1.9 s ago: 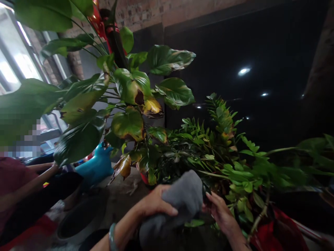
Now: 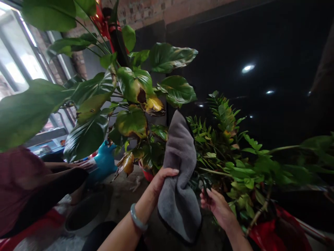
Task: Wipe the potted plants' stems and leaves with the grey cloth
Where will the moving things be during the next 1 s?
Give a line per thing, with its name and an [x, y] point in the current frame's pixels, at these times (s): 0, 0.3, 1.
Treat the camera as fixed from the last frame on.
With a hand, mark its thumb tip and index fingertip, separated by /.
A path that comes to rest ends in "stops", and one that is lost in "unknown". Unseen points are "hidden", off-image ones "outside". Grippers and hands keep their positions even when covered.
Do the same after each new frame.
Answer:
grey cloth: [179, 178] [176, 205] [146, 184]
left hand: [181, 181]/[184, 171] [171, 217]/[177, 202] [147, 174]/[150, 174]

